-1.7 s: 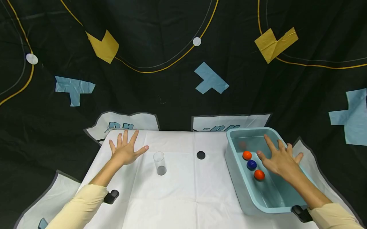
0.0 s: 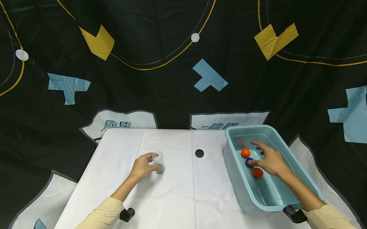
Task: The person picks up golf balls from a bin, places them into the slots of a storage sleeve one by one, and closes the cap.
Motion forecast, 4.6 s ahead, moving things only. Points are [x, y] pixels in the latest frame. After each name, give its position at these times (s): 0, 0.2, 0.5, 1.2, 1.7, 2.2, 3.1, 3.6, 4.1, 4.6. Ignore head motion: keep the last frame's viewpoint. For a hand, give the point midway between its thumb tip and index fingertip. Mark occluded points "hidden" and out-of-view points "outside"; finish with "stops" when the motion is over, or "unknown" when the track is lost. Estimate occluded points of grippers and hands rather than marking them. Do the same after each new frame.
orange golf ball: [257, 172] [257, 172] [257, 172] [257, 172] [257, 172] [257, 172] [257, 172] [258, 174] [258, 174] [260, 165]
left hand: [160, 161] [160, 159] [160, 157] [168, 157] stops
right hand: [251, 153] [252, 151] [255, 147] [259, 148] [257, 157] [259, 160] [261, 167] [258, 169] [257, 171] [258, 161]

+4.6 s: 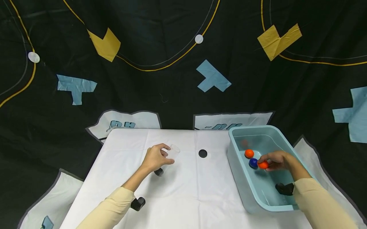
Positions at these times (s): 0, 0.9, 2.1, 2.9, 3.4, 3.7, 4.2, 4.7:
clear plastic golf ball sleeve: [167, 160] [178, 158] [191, 156] [192, 156] [192, 157] [190, 158] [186, 156] [184, 156]
orange golf ball: [263, 165] [247, 142] [210, 145] [205, 146] [195, 153] [183, 165] [179, 164] [178, 163]
left hand: [173, 156] [186, 155] [199, 153] [200, 153] [200, 153] [197, 154] [193, 153] [191, 153]
right hand: [262, 161] [243, 140] [208, 143] [204, 145] [204, 146] [209, 140] [232, 133] [252, 139]

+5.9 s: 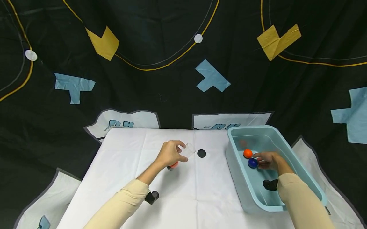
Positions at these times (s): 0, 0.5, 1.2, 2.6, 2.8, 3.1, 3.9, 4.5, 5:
clear plastic golf ball sleeve: [181, 156] [179, 157] [182, 156] [189, 157] [191, 156] [191, 157] [188, 156] [186, 156] [183, 157]
orange golf ball: [174, 164] [172, 164] [175, 164] [182, 164] [184, 164] [184, 164] [181, 164] [179, 164] [176, 164]
blue golf ball: [253, 163] [256, 165] [257, 159] [219, 141] [212, 145] [207, 146] [189, 153] [187, 154] [183, 153]
left hand: [187, 154] [186, 154] [189, 154] [196, 153] [198, 153] [199, 154] [196, 153] [194, 153] [190, 154]

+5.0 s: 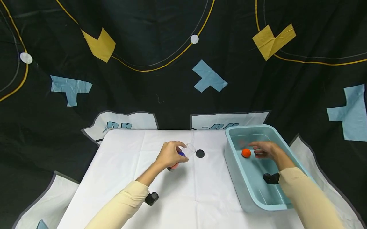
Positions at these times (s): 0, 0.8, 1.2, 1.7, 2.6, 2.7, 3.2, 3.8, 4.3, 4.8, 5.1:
blue golf ball: [181, 154] [179, 153] [179, 154] [179, 154] [177, 154] [177, 154] [178, 155] [181, 155] [184, 155] [188, 155] [188, 155]
orange golf ball: [246, 153] [246, 153] [246, 153] [246, 153] [247, 151] [248, 149] [251, 142] [250, 134] [230, 133] [207, 143] [201, 145]
right hand: [253, 145] [251, 150] [249, 152] [248, 152] [248, 150] [249, 148] [251, 141] [249, 133] [231, 132] [207, 142] [202, 145]

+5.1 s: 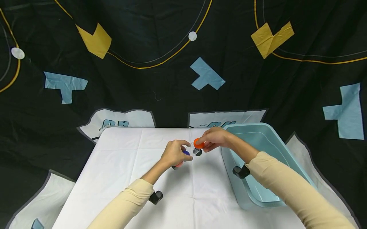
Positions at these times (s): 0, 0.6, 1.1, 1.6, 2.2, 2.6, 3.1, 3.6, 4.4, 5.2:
clear plastic golf ball sleeve: [185, 156] [185, 155] [181, 156] [173, 155] [169, 156] [170, 157] [170, 157] [170, 157] [172, 161] [179, 164]
orange golf ball: [178, 163] [178, 164] [174, 164] [166, 163] [163, 164] [164, 165] [164, 165] [164, 165] [167, 169] [174, 172]
blue golf ball: [186, 153] [186, 153] [182, 153] [173, 152] [169, 153] [170, 154] [170, 154] [171, 154] [173, 158] [179, 160]
orange golf ball: [199, 143] [196, 147] [188, 149] [180, 148] [176, 149] [177, 150] [177, 151] [177, 151] [178, 154] [185, 157]
left hand: [193, 152] [192, 153] [189, 152] [180, 152] [176, 153] [177, 154] [178, 154] [178, 154] [179, 157] [185, 160]
right hand: [199, 143] [196, 147] [197, 147] [196, 141] [196, 139] [198, 147] [199, 151] [198, 153] [195, 148] [198, 156]

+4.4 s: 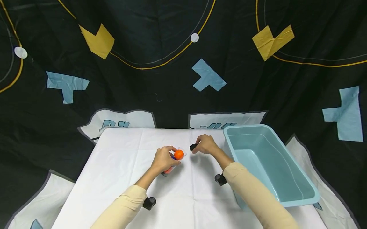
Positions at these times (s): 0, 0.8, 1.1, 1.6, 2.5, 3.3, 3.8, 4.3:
clear plastic golf ball sleeve: [173, 162] [180, 164] stops
orange golf ball: [168, 170] [174, 173] [176, 173] hidden hidden hidden hidden hidden
blue golf ball: [174, 159] [180, 161] stops
orange golf ball: [179, 155] [185, 158] [187, 159] stops
round black cap: [193, 148] [196, 155] [197, 154] [191, 154] [191, 156] stops
left hand: [180, 158] [186, 161] [187, 162] stops
right hand: [196, 149] [198, 156] [197, 156] [190, 156] stops

